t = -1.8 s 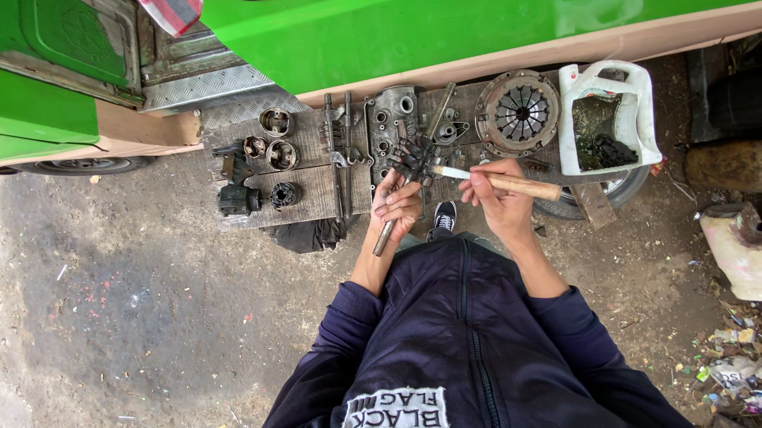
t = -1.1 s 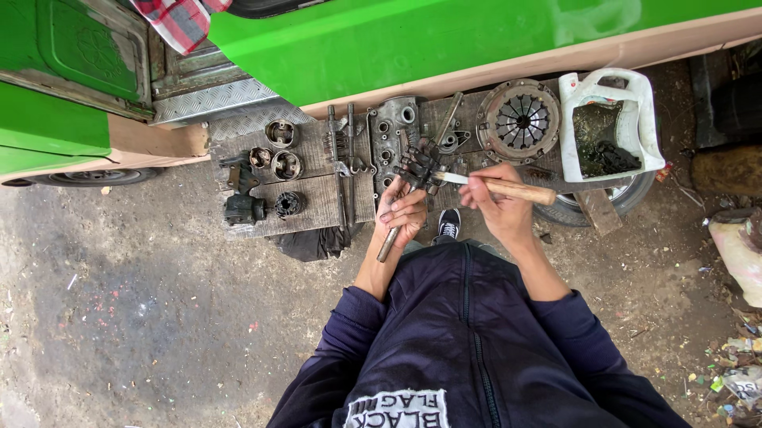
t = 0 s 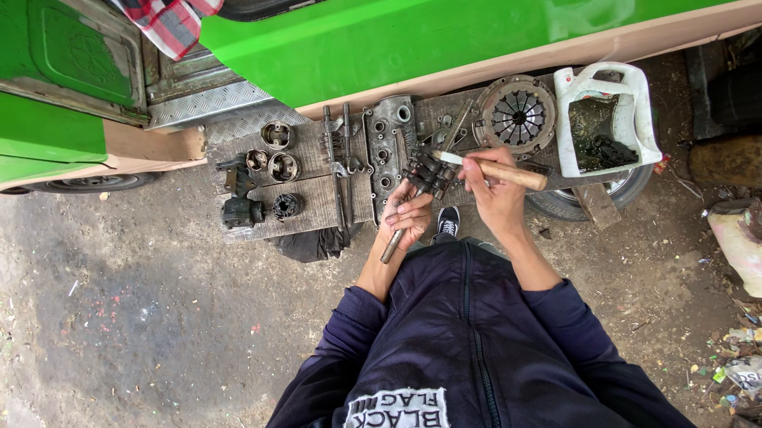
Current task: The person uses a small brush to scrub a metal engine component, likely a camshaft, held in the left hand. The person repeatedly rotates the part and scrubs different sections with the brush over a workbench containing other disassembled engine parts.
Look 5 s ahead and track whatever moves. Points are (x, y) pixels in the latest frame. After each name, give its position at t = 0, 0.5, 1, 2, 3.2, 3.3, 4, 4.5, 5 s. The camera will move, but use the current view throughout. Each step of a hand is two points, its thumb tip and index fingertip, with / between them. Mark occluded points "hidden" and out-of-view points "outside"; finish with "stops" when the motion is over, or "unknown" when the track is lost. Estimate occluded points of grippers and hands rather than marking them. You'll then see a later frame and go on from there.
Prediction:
metal shaft with dark lobed cluster: (429, 174) (424, 171) (415, 169) stops
wooden-handled brush: (488, 168) (496, 176) (489, 180) (493, 184) (498, 185) (488, 180) (499, 171) (481, 168) (495, 172)
left hand: (407, 177)/(414, 184) (403, 175)/(409, 187) (396, 173)/(394, 186) (397, 176)/(409, 184) (397, 178)/(408, 186) (399, 178)/(409, 187) (397, 172)/(401, 187) (392, 174)/(394, 191) (399, 174)/(403, 189)

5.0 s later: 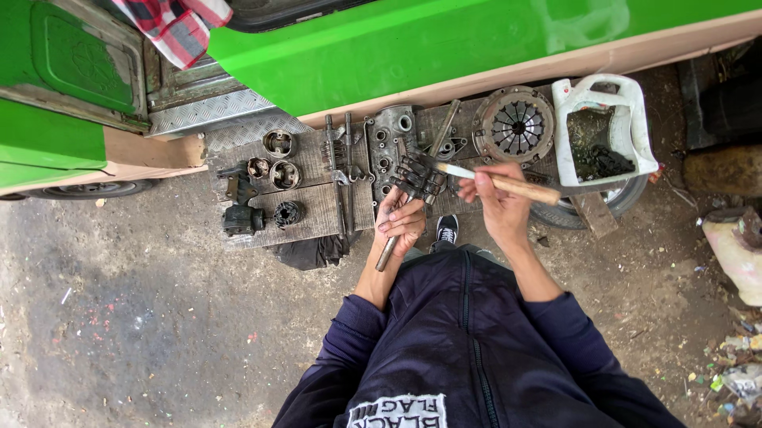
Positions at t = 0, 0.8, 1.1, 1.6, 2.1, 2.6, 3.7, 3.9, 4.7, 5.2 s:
wooden-handled brush: (495, 181) (498, 185) (494, 184) (504, 184) (498, 178) (501, 185) (497, 183) (503, 186) (499, 183) (501, 159)
left hand: (399, 181)/(404, 196) (399, 184)/(410, 184) (401, 184)/(413, 182) (399, 180)/(410, 189) (396, 181)/(412, 183) (408, 184)/(417, 199) (397, 190)/(409, 192) (394, 185)/(405, 197) (409, 184)/(435, 185) (407, 183)/(423, 190)

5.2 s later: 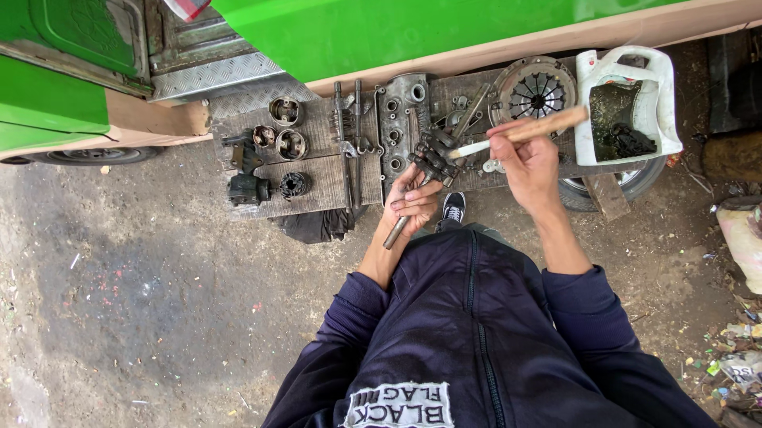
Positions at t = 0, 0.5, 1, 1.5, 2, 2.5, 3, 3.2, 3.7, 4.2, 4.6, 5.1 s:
wooden-handled brush: (517, 134) (527, 102) (503, 125) (506, 126) (515, 104) (509, 129) (513, 121) (526, 115) (526, 132) (497, 141) (521, 134) (529, 122)
left hand: (416, 159)/(432, 166) (420, 160)/(427, 175) (415, 162)/(435, 165) (419, 165)/(444, 158) (425, 162)/(430, 180) (420, 168)/(442, 169) (420, 164)/(427, 179) (418, 160)/(424, 175) (423, 161)/(421, 182) (421, 164)/(435, 174) (417, 163)/(423, 177) (421, 165)/(431, 177)
right hand: (491, 142)/(490, 137) (503, 115)/(501, 113) (489, 136)/(486, 136) (486, 129)/(480, 129) (492, 113)/(491, 110) (488, 130)/(483, 130) (493, 129)/(488, 131) (503, 127)/(498, 119) (504, 130)/(501, 126) (480, 145)/(474, 142) (498, 139)/(493, 132) (506, 125)/(503, 119)

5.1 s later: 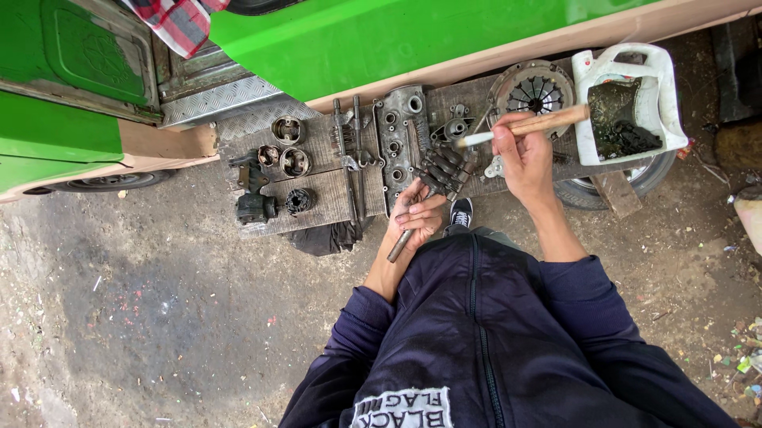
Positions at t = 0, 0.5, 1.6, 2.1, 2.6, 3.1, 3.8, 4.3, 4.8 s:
wooden-handled brush: (520, 127) (502, 138) (510, 145) (497, 168) (485, 152) (512, 116) (496, 138) (515, 140) (519, 133)
right hand: (497, 132)/(495, 127) (483, 145)/(475, 143) (487, 146)/(489, 141) (472, 169)/(479, 156) (464, 162)/(461, 162) (486, 121)/(484, 118) (474, 151)/(469, 153) (492, 143)/(487, 145) (496, 146)/(491, 146)

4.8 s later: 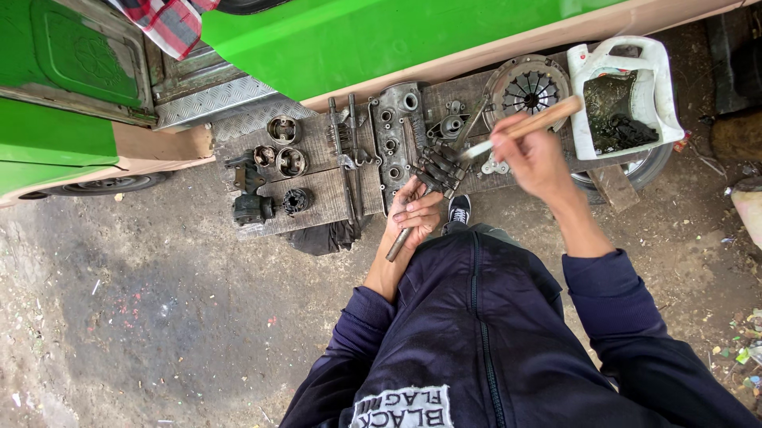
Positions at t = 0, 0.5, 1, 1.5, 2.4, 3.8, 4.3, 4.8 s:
wooden-handled brush: (518, 130) (504, 142) (524, 124) (496, 146) (488, 150) (499, 132) (495, 155) (514, 128)
left hand: (415, 174)/(413, 191) (416, 176)/(427, 182) (415, 174)/(416, 190) (415, 178)/(431, 180) (416, 177)/(433, 179) (414, 179)/(422, 190) (414, 181)/(427, 188) (415, 180)/(417, 192)
right hand: (494, 143)/(489, 142) (487, 150)/(480, 152) (496, 138)/(491, 137) (480, 155)/(475, 154) (471, 159)/(466, 158) (478, 140)/(472, 139) (472, 152)/(474, 141) (485, 134)/(486, 127)

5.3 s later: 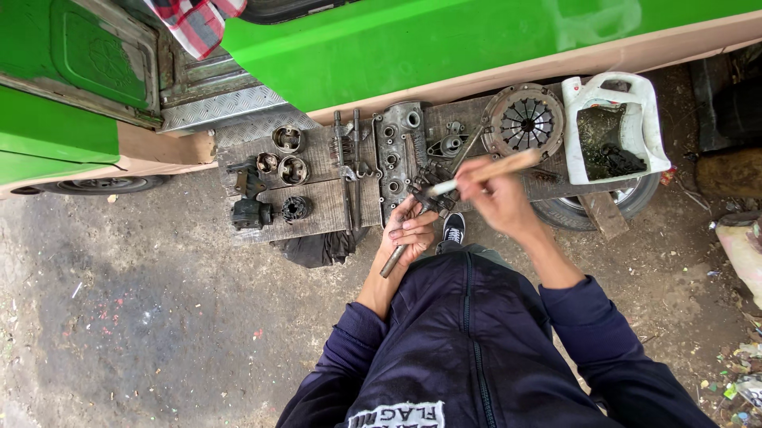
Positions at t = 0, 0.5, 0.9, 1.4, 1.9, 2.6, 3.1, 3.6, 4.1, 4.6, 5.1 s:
wooden-handled brush: (481, 175) (505, 154) (482, 161) (513, 146) (479, 171) (481, 167) (517, 141) (494, 169) (516, 151) (508, 163) (515, 161)
left hand: (414, 194)/(433, 195) (414, 192)/(417, 208) (413, 192)/(421, 205) (415, 191)/(407, 216) (413, 197)/(425, 203) (415, 194)/(425, 205) (417, 195)/(422, 207) (417, 195)/(431, 200) (414, 192)/(421, 204) (415, 195)/(436, 194) (414, 193)/(426, 201)
right hand: (467, 179)/(461, 178) (485, 157)/(477, 158) (466, 170)/(460, 168) (487, 154)/(484, 150) (461, 181)/(458, 177) (464, 176)/(459, 172) (490, 151)/(484, 150) (477, 177)/(472, 176) (493, 163)/(488, 161) (489, 169)/(483, 168) (485, 165)/(484, 165)

